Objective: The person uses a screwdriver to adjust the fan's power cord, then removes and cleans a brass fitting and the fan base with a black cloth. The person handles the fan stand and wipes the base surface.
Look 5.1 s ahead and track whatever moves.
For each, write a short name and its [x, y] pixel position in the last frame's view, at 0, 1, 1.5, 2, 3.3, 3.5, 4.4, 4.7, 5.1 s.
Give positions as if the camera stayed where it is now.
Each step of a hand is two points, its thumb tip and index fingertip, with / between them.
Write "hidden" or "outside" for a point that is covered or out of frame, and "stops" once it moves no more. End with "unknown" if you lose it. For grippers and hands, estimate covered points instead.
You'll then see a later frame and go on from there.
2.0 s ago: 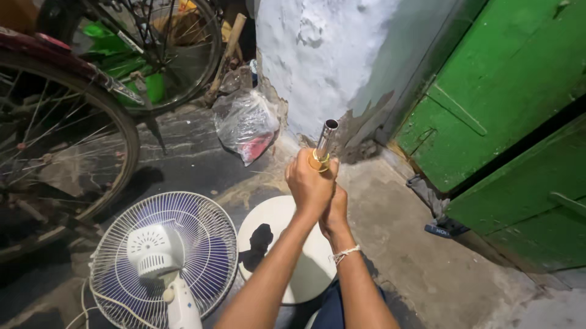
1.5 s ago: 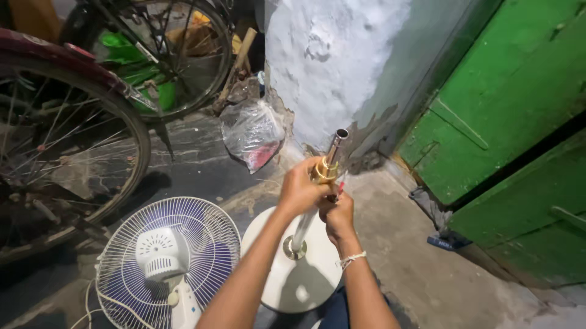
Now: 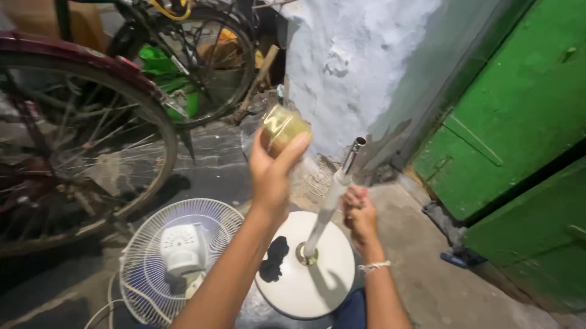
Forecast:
brass tapered collar nut: [285, 130] [241, 288] [253, 295] [262, 317] [259, 312] stops
small red and black screwdriver: [361, 195] [268, 287] [269, 281] hidden [285, 304] [282, 309] [283, 324] stops
wide brass ring cover with cream underside: [307, 254] [307, 254] [307, 254] [307, 254] [307, 254] [307, 254] [304, 250] [305, 247] [305, 241]
left hand: [300, 143]/[285, 125] [248, 279]/[261, 280] [209, 275]/[206, 271] [203, 277]/[201, 268] [170, 278]/[172, 269] [176, 279]/[178, 271] [200, 290]/[188, 283] [209, 298]/[195, 289] [215, 289]/[202, 281]
right hand: [343, 205]/[349, 192] [254, 302]/[268, 268] [256, 294]/[263, 290] [267, 317]/[268, 320] [289, 309]/[290, 307] [287, 318]/[286, 315] [297, 270]/[314, 258] [302, 263]/[314, 259] [304, 255]/[316, 248]

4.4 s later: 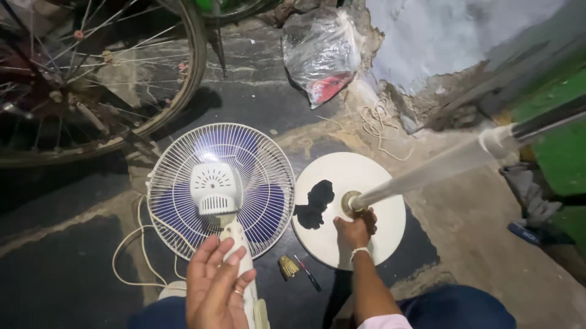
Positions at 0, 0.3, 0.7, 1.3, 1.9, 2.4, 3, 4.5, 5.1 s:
wide brass ring cover with cream underside: [353, 204] [354, 201] [356, 195] [402, 185] [469, 173] [529, 157] [511, 143] outside [450, 234]
left hand: [231, 260]/[214, 240] [241, 264]/[221, 244] [251, 257]/[231, 237] [299, 235]/[282, 209] [386, 226]/[371, 198] [438, 156]/[425, 123] [460, 142]/[455, 118] outside [370, 206]/[373, 165]
right hand: [334, 219]/[355, 208] [340, 212]/[354, 208] [345, 204]/[360, 198] [379, 190]/[416, 179] [428, 177]/[503, 148] [467, 163]/[575, 122] [505, 163]/[523, 132] outside [440, 210]/[438, 172]

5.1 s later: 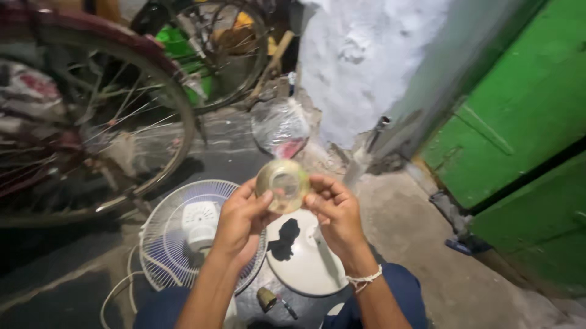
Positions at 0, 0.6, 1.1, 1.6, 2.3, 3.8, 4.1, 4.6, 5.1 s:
wide brass ring cover with cream underside: [283, 186] [263, 227] [245, 241] [222, 236] [222, 235] [246, 235] stops
black cloth: [284, 239] [284, 239] [284, 239] [284, 239] [270, 231] [185, 288] [210, 282] [201, 267] [227, 287]
left hand: [270, 193]/[275, 177] [248, 228]/[254, 215] [231, 225]/[244, 217] [199, 221]/[220, 209] [194, 223]/[222, 208] [226, 225]/[250, 215] [235, 227]/[263, 218] [237, 224]/[266, 223] [226, 225]/[250, 217]
right hand: [311, 196]/[311, 179] [281, 226]/[276, 217] [246, 268]/[245, 254] [298, 242]/[301, 234] [286, 232]/[293, 229] [255, 273]/[244, 258] [251, 256]/[248, 240] [255, 258]/[244, 247] [269, 258]/[263, 244]

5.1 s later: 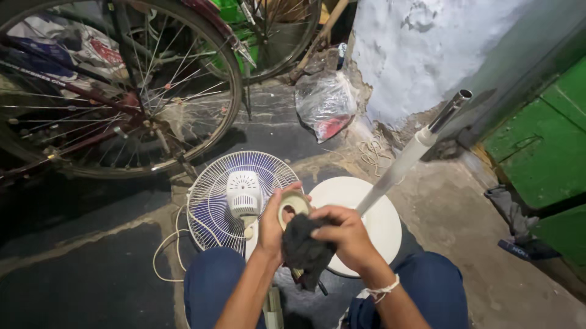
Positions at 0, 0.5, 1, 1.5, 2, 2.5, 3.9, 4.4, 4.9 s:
wide brass ring cover with cream underside: [294, 209] [308, 194] [322, 206] [300, 195] [309, 193] [297, 194] [317, 214] [301, 196] [306, 207]
black cloth: [307, 247] [330, 205] [329, 214] [317, 218] [310, 217] [311, 211] [337, 219] [328, 227] [339, 215]
left hand: [275, 192]/[298, 187] [302, 201]/[307, 207] [315, 227]/[308, 229] [292, 201]/[300, 192] [295, 202]/[307, 195] [274, 196]/[291, 189] [308, 225]/[307, 229] [284, 203]/[294, 202] [291, 204]/[297, 202]
right hand: [317, 230]/[311, 216] [346, 196]/[354, 179] [339, 198]/[332, 182] [326, 223]/[323, 200] [315, 229]/[305, 207] [315, 229]/[305, 211] [338, 207]/[325, 191] [327, 204]/[322, 192] [334, 200]/[326, 187]

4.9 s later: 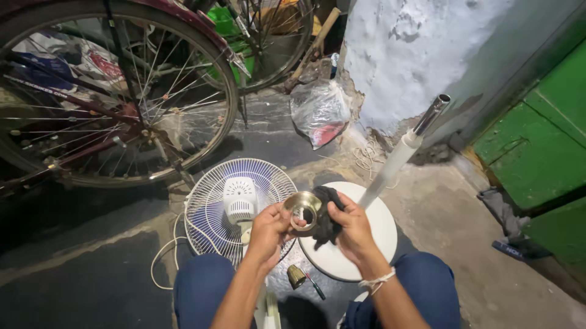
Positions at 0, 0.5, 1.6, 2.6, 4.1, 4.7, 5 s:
wide brass ring cover with cream underside: [302, 212] [296, 201] [256, 199] [259, 193] [307, 224] [263, 203] [268, 204]
black cloth: [327, 216] [317, 217] [333, 237] [311, 220] stops
left hand: [287, 210]/[293, 207] [289, 207]/[280, 192] [272, 193]/[252, 185] [270, 195]/[263, 190] [227, 196]/[212, 193] [213, 211]/[199, 208] [215, 211]/[201, 210]
right hand: [328, 205]/[321, 192] [314, 214]/[314, 199] [336, 224]/[341, 215] [290, 271]/[301, 269] [293, 229]/[310, 219] [265, 223]/[274, 192] [274, 221]/[289, 202]

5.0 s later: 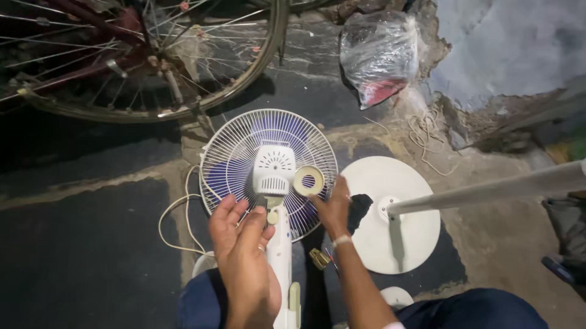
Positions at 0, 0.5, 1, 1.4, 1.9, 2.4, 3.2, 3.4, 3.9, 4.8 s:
brass tapered collar nut: [319, 259] [319, 259] [322, 256] [345, 223] [369, 204] [438, 265] [364, 275] [391, 282] [402, 292] outside
black cloth: [358, 210] [358, 210] [358, 210] [358, 210] [358, 210] [396, 215] [447, 298] [427, 298] [392, 299] outside
left hand: [256, 211]/[232, 195] [274, 207]/[248, 190] [279, 203]/[254, 187] [280, 207]/[256, 189] [291, 206]/[279, 189] [391, 261]/[383, 221] [318, 220]/[341, 214] [347, 223]/[362, 232] [370, 244]/[377, 224] [233, 284]/[240, 249]
right hand: [311, 198]/[333, 178] [342, 228]/[358, 216] [318, 254]/[329, 246] [337, 226]/[347, 219] [364, 206]/[365, 201] [423, 253]/[414, 214] [485, 278]/[512, 237] [463, 283]/[470, 237] [397, 300]/[419, 271] outside/[258, 275]

